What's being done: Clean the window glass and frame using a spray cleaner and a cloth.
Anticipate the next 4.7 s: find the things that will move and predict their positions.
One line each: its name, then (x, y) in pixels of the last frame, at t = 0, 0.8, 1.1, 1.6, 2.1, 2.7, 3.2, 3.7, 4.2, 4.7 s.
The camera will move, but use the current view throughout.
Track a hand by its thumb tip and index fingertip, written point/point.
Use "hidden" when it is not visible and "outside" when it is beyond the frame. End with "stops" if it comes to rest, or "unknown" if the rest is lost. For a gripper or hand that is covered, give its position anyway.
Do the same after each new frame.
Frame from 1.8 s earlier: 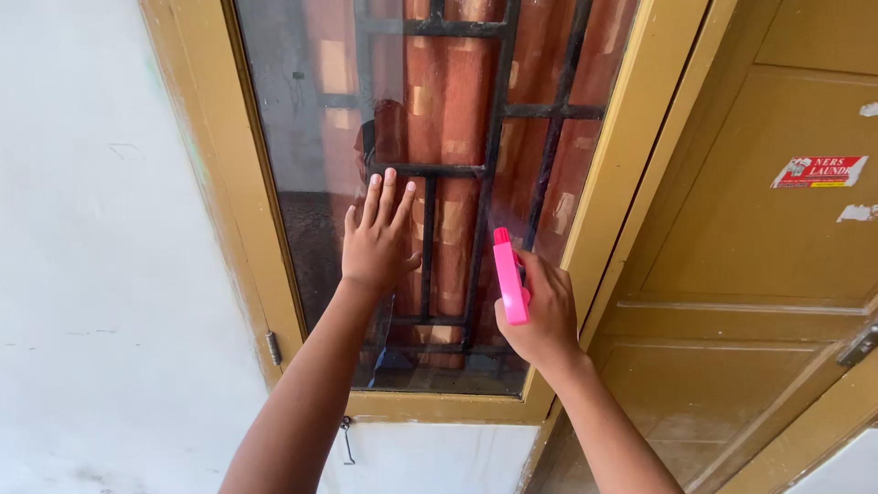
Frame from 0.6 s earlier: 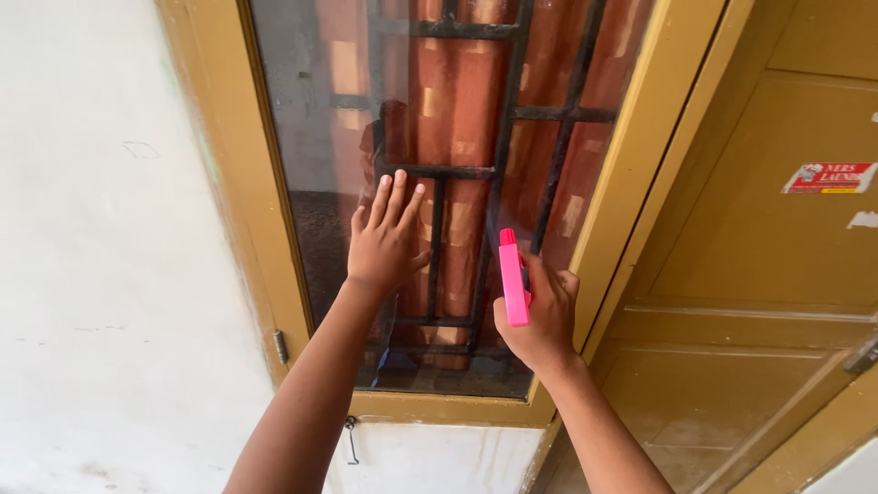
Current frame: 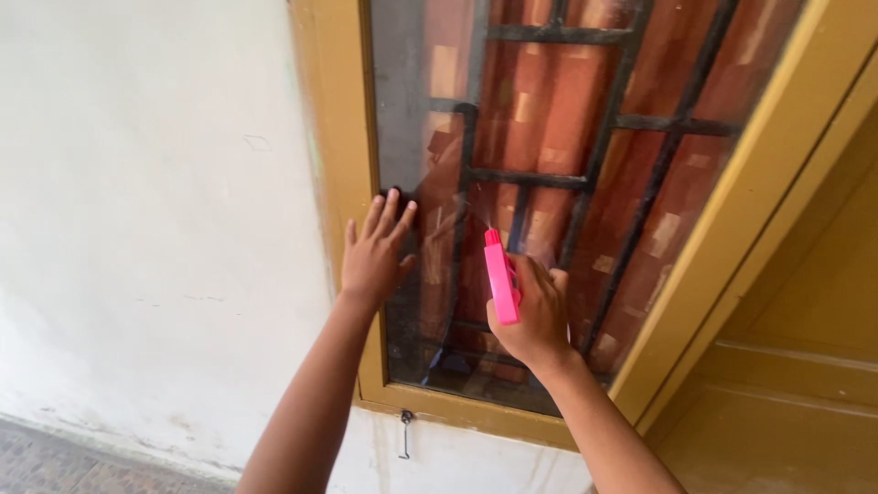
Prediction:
spray bottle with pink trigger head: (508, 285) (487, 293) (489, 293) (497, 295) (468, 289) (441, 288) (413, 312) (451, 320) (560, 345) (649, 387)
left hand: (412, 259)/(412, 202) (406, 266)/(414, 208) (407, 267)/(415, 208) (393, 280)/(404, 226) (391, 282)/(403, 227) (383, 298)/(391, 244) (343, 304)/(342, 250) (382, 303)/(391, 250) (487, 311)/(507, 261) (556, 337)/(581, 291)
right hand: (504, 295)/(500, 260) (479, 291)/(480, 271) (481, 290)/(482, 268) (489, 292)/(491, 267) (457, 287)/(460, 260) (433, 289)/(429, 258) (410, 314)/(402, 283) (445, 319)/(446, 291) (557, 352)/(560, 317) (640, 399)/(651, 361)

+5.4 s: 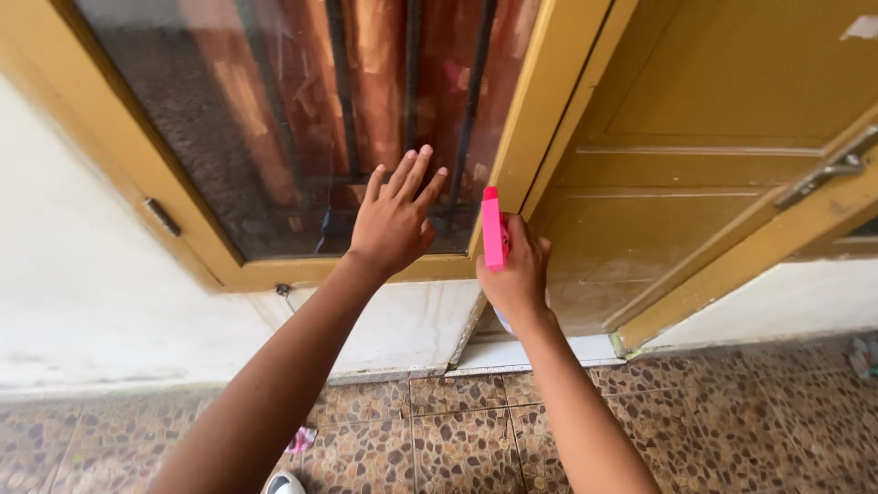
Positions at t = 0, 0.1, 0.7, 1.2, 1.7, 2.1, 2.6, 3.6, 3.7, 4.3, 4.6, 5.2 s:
spray bottle with pink trigger head: (497, 239) (501, 240) (484, 269) (459, 252) (420, 235) (374, 243) (336, 254) (272, 302) (264, 305) (244, 330) (256, 337) (323, 326)
left hand: (424, 220)/(442, 169) (431, 230)/(448, 176) (416, 262)/(428, 209) (393, 249)/(402, 195) (348, 238)/(353, 184) (307, 244)/(303, 182) (263, 257)/(256, 196) (192, 312)/(171, 254) (193, 314)/(172, 257) (167, 344)/(140, 289) (182, 351)/(155, 301) (264, 334)/(255, 283)
right hand: (492, 250)/(493, 220) (499, 249)/(498, 218) (481, 280)/(480, 248) (457, 267)/(455, 228) (420, 246)/(413, 211) (373, 248)/(362, 215) (336, 260)/(324, 230) (271, 309)/(259, 283) (264, 311)/(251, 284) (244, 337)/(235, 315) (259, 344)/(251, 322) (323, 333)/(318, 311)

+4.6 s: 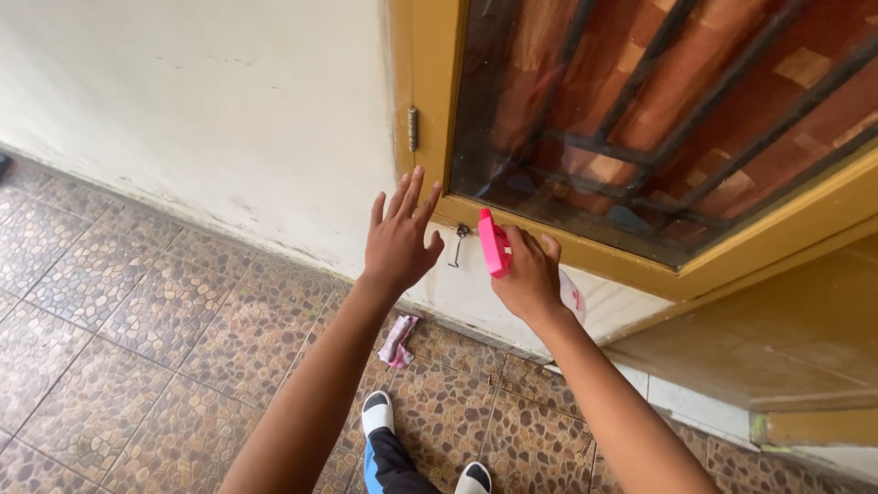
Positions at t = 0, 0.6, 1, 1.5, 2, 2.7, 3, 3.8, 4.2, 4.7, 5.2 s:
spray bottle with pink trigger head: (498, 251) (557, 268) (621, 302) (682, 335) (688, 331) (635, 307) (599, 289) (603, 282) (600, 263) (547, 241) (457, 248)
left hand: (435, 235)/(436, 183) (503, 251)/(518, 201) (569, 280)/(594, 235) (635, 313)/(669, 270) (653, 365)/(678, 294) (633, 310)/(642, 269) (612, 293)/(623, 260) (617, 287)/(637, 252) (613, 267)/(629, 241) (563, 245)/(578, 209) (478, 239)/(483, 203)
right hand: (498, 258)/(499, 235) (554, 274)/(559, 252) (615, 312)/(624, 287) (675, 342)/(689, 319) (676, 320)/(691, 301) (649, 308)/(718, 270) (639, 311)/(684, 273) (640, 311)/(688, 273) (648, 291)/(699, 254) (596, 262)/(638, 220) (503, 255)/(527, 210)

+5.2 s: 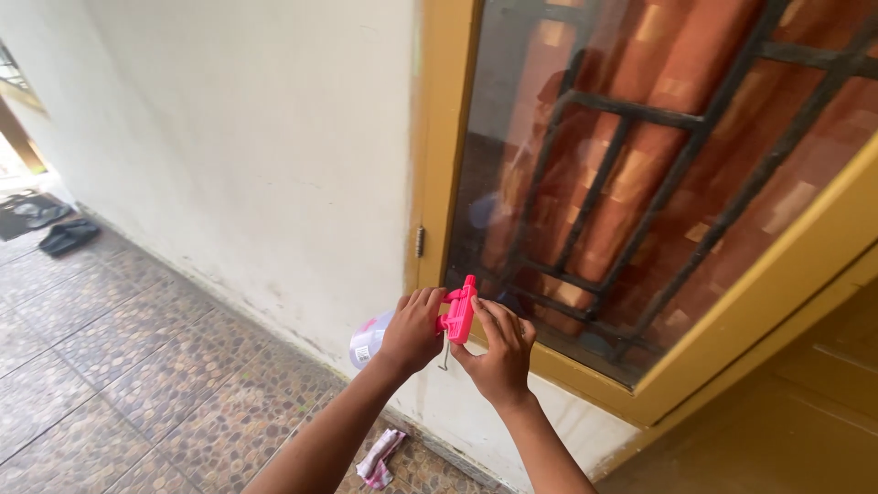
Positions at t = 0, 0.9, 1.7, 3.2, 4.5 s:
spray bottle with pink trigger head: (417, 327) (384, 328) (352, 357) (403, 404) (523, 464)
left hand: (439, 324)/(444, 294) (408, 327)/(414, 301) (376, 357)/(384, 334) (432, 418)/(433, 391) (544, 485)/(558, 458)
right hand: (454, 337)/(473, 300) (418, 335)/(438, 297) (390, 368)/(407, 337) (426, 429)/(446, 391) outside/(588, 468)

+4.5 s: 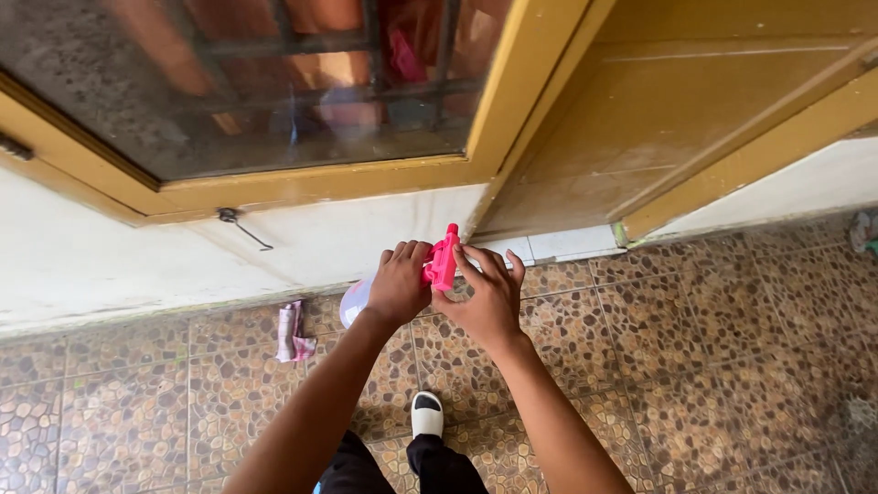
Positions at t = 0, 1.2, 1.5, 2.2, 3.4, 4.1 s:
spray bottle with pink trigger head: (402, 283) (409, 155) (412, 107) (337, 10) outside outside
left hand: (431, 283)/(430, 253) (447, 160)/(447, 112) (461, 125)/(461, 50) (411, 34)/outside (19, 129)/outside outside
right hand: (436, 293)/(454, 247) (460, 169)/(488, 105) (477, 133)/(513, 50) (422, 32)/outside (7, 154)/outside outside

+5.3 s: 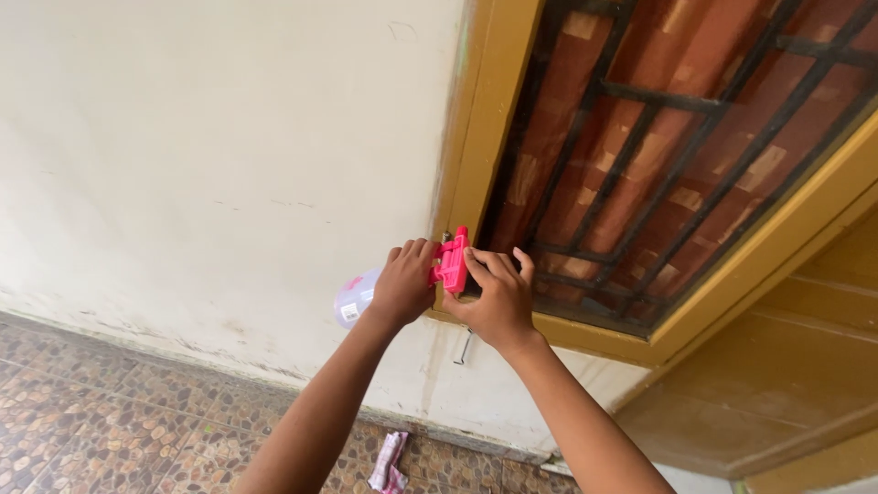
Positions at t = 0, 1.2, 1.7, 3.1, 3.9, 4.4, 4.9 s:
spray bottle with pink trigger head: (406, 281) (376, 397) (377, 410) (591, 480) (669, 404) (712, 347) (713, 276)
left hand: (429, 282)/(437, 250) (396, 396)/(404, 366) (398, 408)/(403, 379) outside/(625, 467) (687, 429)/(711, 391) (733, 365)/(758, 328) (724, 294)/(746, 257)
right hand: (447, 291)/(462, 254) (408, 406)/(423, 366) (408, 416)/(423, 380) outside/(655, 482) (711, 441)/(755, 413) (756, 380)/(810, 347) (760, 306)/(821, 266)

